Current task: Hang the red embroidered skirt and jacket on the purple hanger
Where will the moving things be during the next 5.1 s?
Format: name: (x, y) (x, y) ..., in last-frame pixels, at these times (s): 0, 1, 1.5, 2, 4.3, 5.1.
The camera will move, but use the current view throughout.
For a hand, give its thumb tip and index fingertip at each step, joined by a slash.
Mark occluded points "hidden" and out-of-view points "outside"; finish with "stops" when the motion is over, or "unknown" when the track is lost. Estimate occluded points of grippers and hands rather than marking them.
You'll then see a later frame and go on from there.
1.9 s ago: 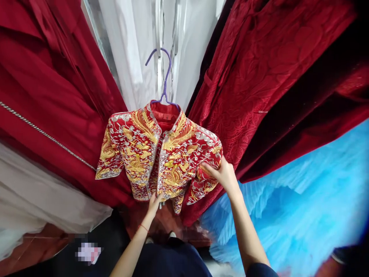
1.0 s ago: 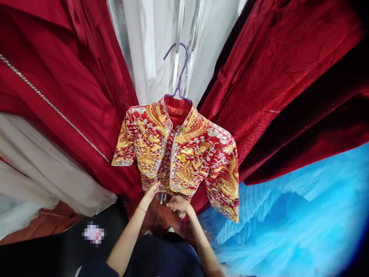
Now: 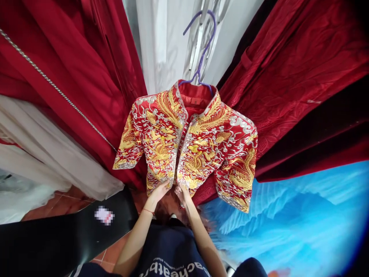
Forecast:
left hand: (169, 181)/(168, 178) (171, 182)/(171, 177) (171, 182)/(172, 178) (173, 180)/(172, 179) (160, 182)/(160, 184) (160, 184)/(159, 183)
right hand: (179, 183)/(179, 187) (176, 184)/(177, 181) (175, 185)/(178, 181) (176, 185)/(176, 186) (161, 183)/(162, 190) (160, 186)/(158, 193)

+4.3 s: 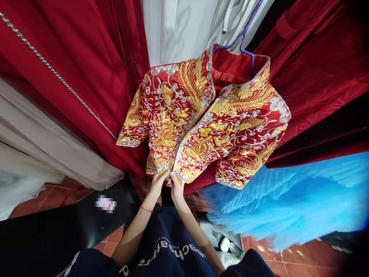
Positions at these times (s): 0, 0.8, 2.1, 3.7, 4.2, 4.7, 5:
red and gold embroidered jacket: (193, 125) (196, 125) (195, 125) (200, 133) (207, 127) (201, 128) (202, 125)
right hand: (172, 173)/(173, 179) (170, 175)/(168, 182) (182, 165)/(181, 169) (215, 106)/(209, 116) (258, 97)/(284, 89) (267, 91)/(269, 111) (268, 95)/(260, 98)

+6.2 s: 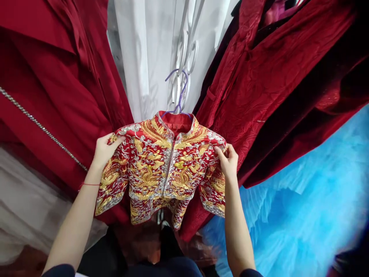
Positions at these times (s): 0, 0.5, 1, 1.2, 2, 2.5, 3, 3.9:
red and gold embroidered jacket: (171, 160) (171, 160) (170, 158) (170, 163) (170, 167) (171, 166) (171, 169) (172, 159)
left hand: (125, 138)/(122, 139) (133, 149)/(119, 136) (165, 150)/(157, 133) (146, 174)/(139, 168) (138, 203)/(137, 194) (136, 203)/(133, 198) (125, 211)/(125, 201) (138, 200)/(136, 198)
right hand: (216, 148)/(218, 147) (199, 158)/(213, 149) (182, 152)/(187, 139) (201, 179)/(206, 175) (193, 196)/(194, 194) (191, 202)/(194, 206) (190, 209)/(190, 199) (187, 206)/(190, 210)

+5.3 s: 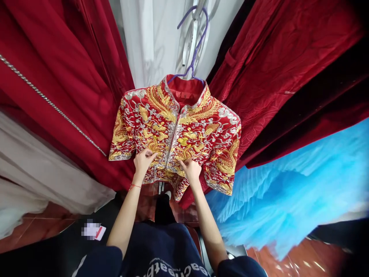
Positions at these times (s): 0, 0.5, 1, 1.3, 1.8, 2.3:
left hand: (156, 153)/(152, 155) (158, 149)/(154, 153) (138, 120)/(136, 113) (151, 94)/(145, 93) (153, 100)/(146, 102) (145, 101)/(140, 97)
right hand: (179, 159)/(184, 165) (181, 152)/(183, 160) (212, 148)/(210, 142) (228, 112)/(231, 106) (187, 116)/(213, 95) (227, 109)/(227, 106)

